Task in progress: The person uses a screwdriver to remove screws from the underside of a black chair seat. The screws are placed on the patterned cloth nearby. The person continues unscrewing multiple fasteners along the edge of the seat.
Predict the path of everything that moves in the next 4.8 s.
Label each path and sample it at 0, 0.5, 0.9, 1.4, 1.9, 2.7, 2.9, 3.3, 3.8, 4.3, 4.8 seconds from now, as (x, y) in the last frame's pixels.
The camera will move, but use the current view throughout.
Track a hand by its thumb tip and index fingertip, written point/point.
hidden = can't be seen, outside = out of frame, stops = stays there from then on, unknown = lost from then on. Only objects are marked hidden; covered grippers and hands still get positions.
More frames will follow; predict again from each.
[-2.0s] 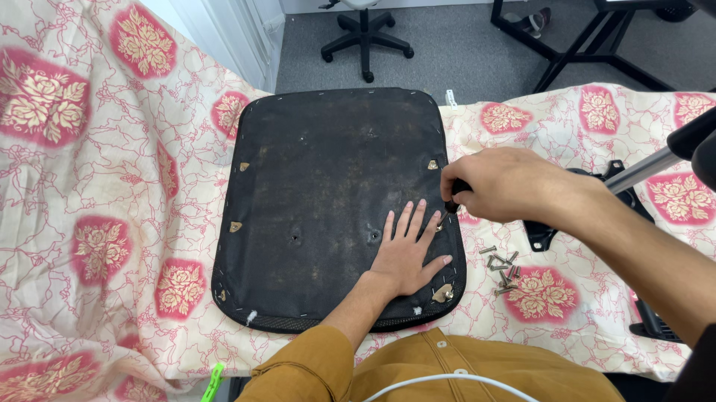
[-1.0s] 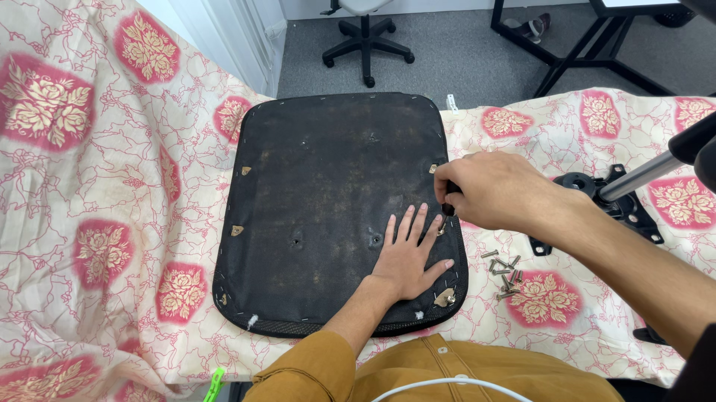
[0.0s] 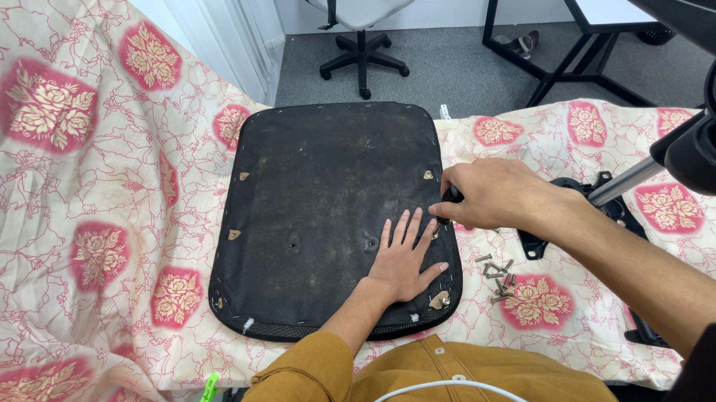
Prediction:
right hand: (438, 213)/(457, 207) (457, 203)/(451, 192) (439, 195)/(446, 190) (447, 201)/(439, 194) (449, 206)/(456, 196) (460, 206)/(455, 190) (466, 205)/(453, 197) (433, 204)/(451, 200) (455, 200)/(448, 202) (472, 207)/(459, 190) (459, 207)/(452, 199)

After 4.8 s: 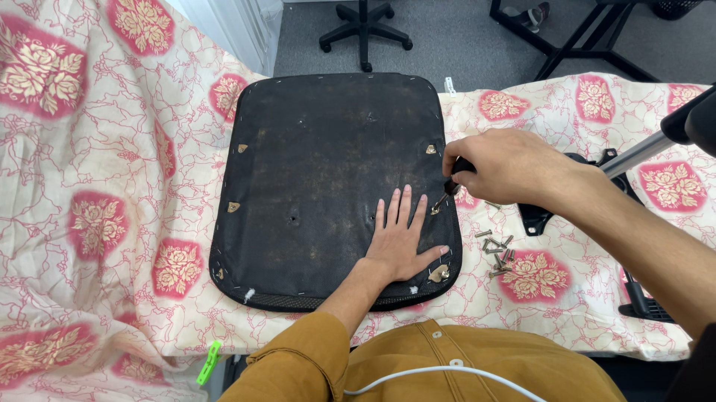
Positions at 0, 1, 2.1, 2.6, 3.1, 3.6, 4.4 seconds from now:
black-handled screwdriver: (453, 184) (454, 179) (453, 181) (463, 189) (468, 194) (506, 230) (485, 259)
left hand: (446, 250)/(421, 196) (446, 249)/(421, 196) (444, 248)/(420, 197) (451, 269)/(420, 194) (454, 277)/(424, 193) (446, 292)/(427, 211) (446, 284)/(426, 214)
right hand: (462, 180)/(455, 173) (458, 170)/(456, 162) (461, 172)/(460, 171) (467, 170)/(476, 176) (473, 196)/(477, 190) (522, 235)/(510, 219) (495, 270)/(497, 251)

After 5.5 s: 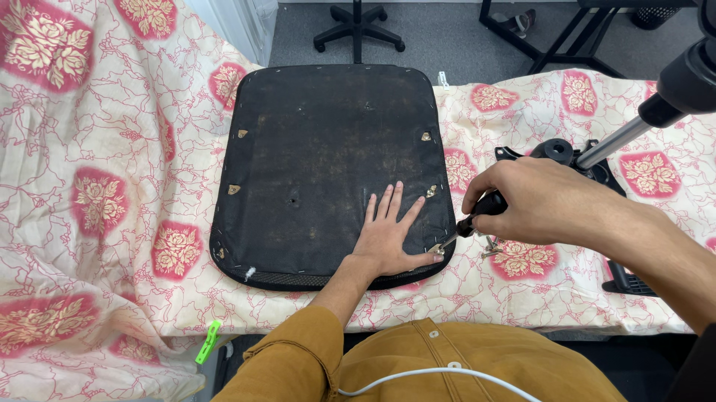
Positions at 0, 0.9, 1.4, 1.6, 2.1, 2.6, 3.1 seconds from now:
right hand: (477, 228)/(478, 214) (484, 230)/(485, 216) (483, 236)/(479, 224) (492, 226)/(485, 217) (483, 230)/(474, 218) (480, 226)/(471, 216) (479, 224)/(469, 214)

